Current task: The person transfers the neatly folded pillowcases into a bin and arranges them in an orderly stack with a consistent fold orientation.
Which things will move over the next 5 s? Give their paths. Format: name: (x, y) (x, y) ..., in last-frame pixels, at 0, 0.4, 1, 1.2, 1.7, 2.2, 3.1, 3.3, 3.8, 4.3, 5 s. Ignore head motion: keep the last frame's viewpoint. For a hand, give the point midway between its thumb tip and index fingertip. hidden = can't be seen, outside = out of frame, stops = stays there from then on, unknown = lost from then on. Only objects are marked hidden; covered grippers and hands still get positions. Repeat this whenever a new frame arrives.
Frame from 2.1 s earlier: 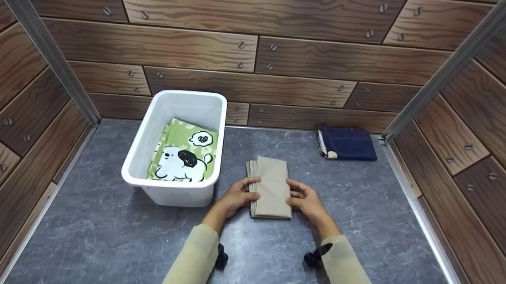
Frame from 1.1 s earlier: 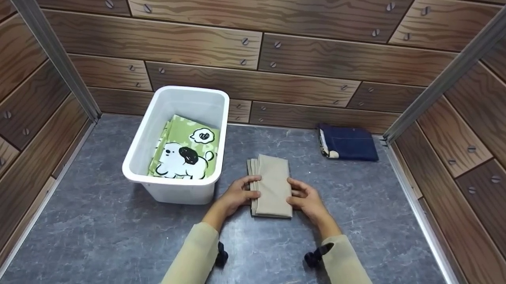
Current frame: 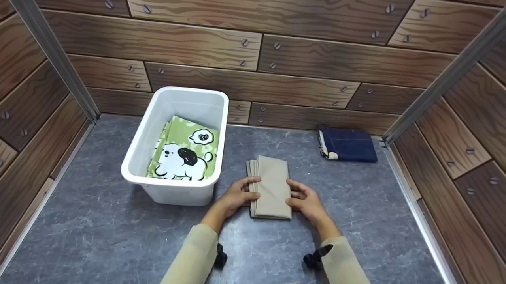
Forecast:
folded beige pillowcase: (270, 188) (270, 188) (273, 185) (275, 185) (278, 180) (280, 172) (274, 155) (270, 151) (260, 145) (249, 141) (236, 135)
left hand: (268, 190) (269, 189) (271, 188) (273, 187) (275, 183) (276, 176) (270, 159) (267, 156) (257, 150) (245, 147) (232, 142)
right hand: (293, 193) (293, 193) (296, 192) (299, 191) (304, 186) (305, 180) (301, 163) (299, 160) (290, 154) (280, 149) (267, 144)

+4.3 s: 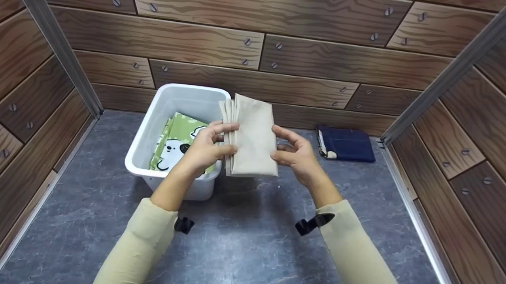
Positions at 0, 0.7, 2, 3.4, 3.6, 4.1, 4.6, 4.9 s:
folded beige pillowcase: (250, 136) (237, 131) (216, 127) (199, 127) (197, 127) (197, 126) (193, 125) (192, 126)
left hand: (246, 142) (234, 138) (212, 134) (197, 132) (196, 132) (195, 132) (192, 131) (190, 131)
right hand: (280, 146) (268, 141) (248, 136) (228, 137) (226, 137) (225, 137) (220, 134) (219, 133)

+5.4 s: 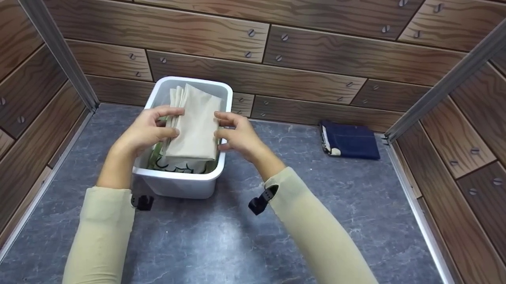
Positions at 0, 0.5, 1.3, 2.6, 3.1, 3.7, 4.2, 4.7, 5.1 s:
folded beige pillowcase: (194, 123) (191, 145) stops
folded navy blue pillowcase: (349, 141) (349, 141) (349, 141) (349, 141) (349, 141) (351, 139) (349, 141) (334, 144) (324, 147)
left hand: (192, 127) (186, 119) (205, 122) (324, 162) (336, 166) (347, 168) (341, 168) unknown
right hand: (223, 129) (227, 128) (256, 131) (335, 157) (351, 158) (357, 156) (352, 159) (337, 165) (328, 169)

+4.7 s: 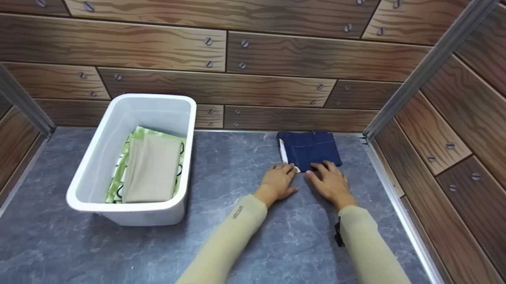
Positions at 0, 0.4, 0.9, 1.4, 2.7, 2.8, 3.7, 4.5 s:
folded navy blue pillowcase: (310, 150) (300, 154) (295, 159) (287, 163) (279, 175) (279, 175) (269, 183) (265, 187)
right hand: (316, 171) (307, 176) (302, 181) (298, 184) (287, 184) (287, 184) (284, 189) (280, 192)

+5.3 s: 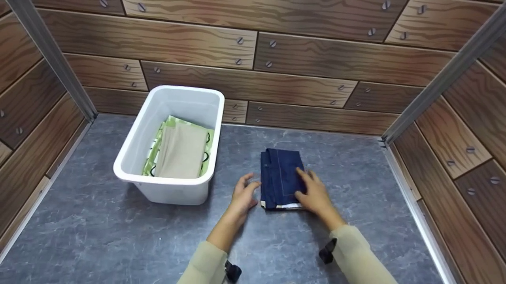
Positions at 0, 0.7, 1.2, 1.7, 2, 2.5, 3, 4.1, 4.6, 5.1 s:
folded navy blue pillowcase: (283, 179) (284, 180) (285, 180) (288, 180) (287, 180) (286, 187) (285, 189) (280, 188) stops
left hand: (264, 181) (267, 179) (269, 181) (273, 180) (270, 179) (273, 176) (277, 175) (273, 170) (273, 167) (275, 171)
right hand: (303, 182) (317, 181) (318, 182) (320, 180) (321, 183) (319, 185) (313, 182) (310, 182) (306, 182) (305, 185)

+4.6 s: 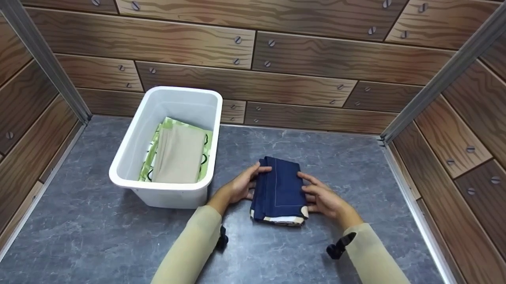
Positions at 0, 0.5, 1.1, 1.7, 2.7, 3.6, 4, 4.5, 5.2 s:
folded navy blue pillowcase: (279, 190) (279, 191) (278, 191) (279, 192) (279, 192) (285, 180) (282, 172) (270, 162) (245, 154)
left hand: (273, 169) (274, 173) (276, 182) (276, 183) (276, 184) (280, 172) (278, 164) (265, 155) (239, 145)
right hand: (306, 183) (306, 186) (305, 189) (305, 191) (305, 192) (313, 181) (312, 173) (302, 163) (279, 154)

